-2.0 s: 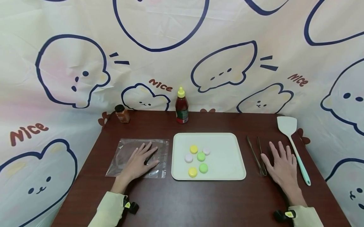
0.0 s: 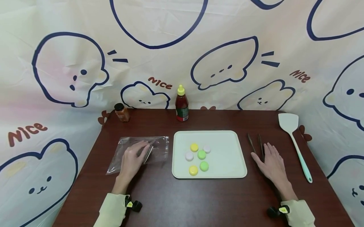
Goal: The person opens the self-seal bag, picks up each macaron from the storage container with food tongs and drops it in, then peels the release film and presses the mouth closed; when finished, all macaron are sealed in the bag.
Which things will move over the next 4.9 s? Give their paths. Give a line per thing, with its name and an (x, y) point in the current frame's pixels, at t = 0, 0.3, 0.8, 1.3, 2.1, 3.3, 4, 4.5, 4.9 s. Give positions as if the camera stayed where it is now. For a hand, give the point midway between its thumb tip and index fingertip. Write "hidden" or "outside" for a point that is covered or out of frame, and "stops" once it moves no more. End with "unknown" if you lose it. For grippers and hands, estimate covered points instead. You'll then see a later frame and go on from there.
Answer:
metal food tongs: (258, 153) (258, 151) (256, 145) (257, 137) (227, 154) (223, 156) (226, 148) (221, 138) (213, 135)
pale purple macaron: (207, 149) (207, 149) (207, 149) (207, 149) (207, 149) (207, 149) (210, 141) (205, 130) (197, 127)
right hand: (255, 149) (256, 150) (260, 148) (256, 143) (227, 159) (223, 163) (225, 152) (221, 141) (212, 136)

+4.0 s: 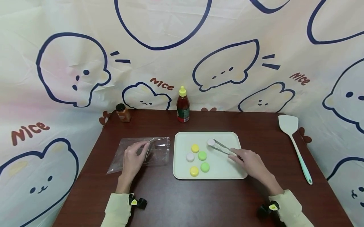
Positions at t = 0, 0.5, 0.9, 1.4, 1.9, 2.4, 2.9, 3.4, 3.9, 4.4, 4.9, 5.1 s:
metal food tongs: (226, 149) (222, 139) (214, 136) (194, 146) (175, 151) (161, 152) (154, 153) (150, 154) stops
pale purple macaron: (211, 143) (206, 131) (198, 128) (177, 142) (159, 150) hidden hidden hidden hidden hidden hidden hidden
right hand: (226, 153) (222, 142) (214, 137) (193, 147) (175, 153) (163, 153) (154, 154) (153, 158) (151, 158) (150, 159) (145, 157) (147, 156)

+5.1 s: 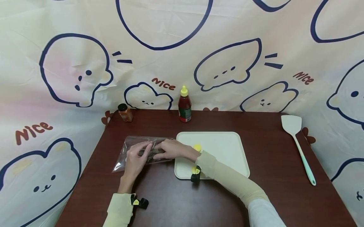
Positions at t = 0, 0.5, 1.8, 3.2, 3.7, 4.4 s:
metal food tongs: (152, 152) (158, 153) (220, 144) (223, 171) (223, 171) (225, 167)
right hand: (149, 156) (159, 154) (217, 148) (221, 173) (220, 173) (223, 170)

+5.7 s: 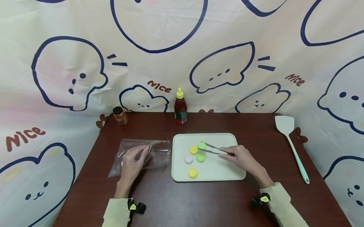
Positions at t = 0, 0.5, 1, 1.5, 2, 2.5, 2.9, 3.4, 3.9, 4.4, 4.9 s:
metal food tongs: (217, 150) (197, 153) (179, 153) (164, 152) (155, 153) (150, 152) (148, 151) (148, 150) (151, 151) (161, 153) (175, 158)
green macaron: (202, 146) (182, 151) (164, 153) (150, 151) (139, 152) (133, 149) (130, 149) stops
right hand: (215, 154) (196, 156) (177, 155) (161, 154) (156, 157) (149, 155) (143, 153) (144, 151) (150, 154) (160, 155) (175, 162)

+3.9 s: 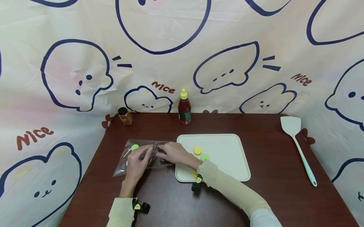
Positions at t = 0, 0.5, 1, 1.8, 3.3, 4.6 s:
metal food tongs: (155, 151) (164, 153) (179, 158) (214, 167) (211, 178) (214, 158)
yellow macaron: (195, 175) (195, 175) (195, 175) (195, 175) (197, 173) (198, 152)
right hand: (154, 154) (164, 156) (179, 162) (212, 171) (211, 180) (212, 160)

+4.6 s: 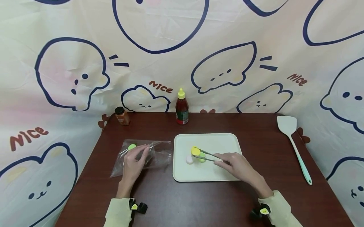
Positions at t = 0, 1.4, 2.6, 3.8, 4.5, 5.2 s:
metal food tongs: (212, 158) (174, 154) (156, 157) (162, 155) (181, 151) (209, 149)
yellow macaron: (196, 152) (159, 152) (139, 158) hidden hidden hidden
right hand: (210, 160) (172, 155) (154, 162) (162, 156) (181, 153) (207, 153)

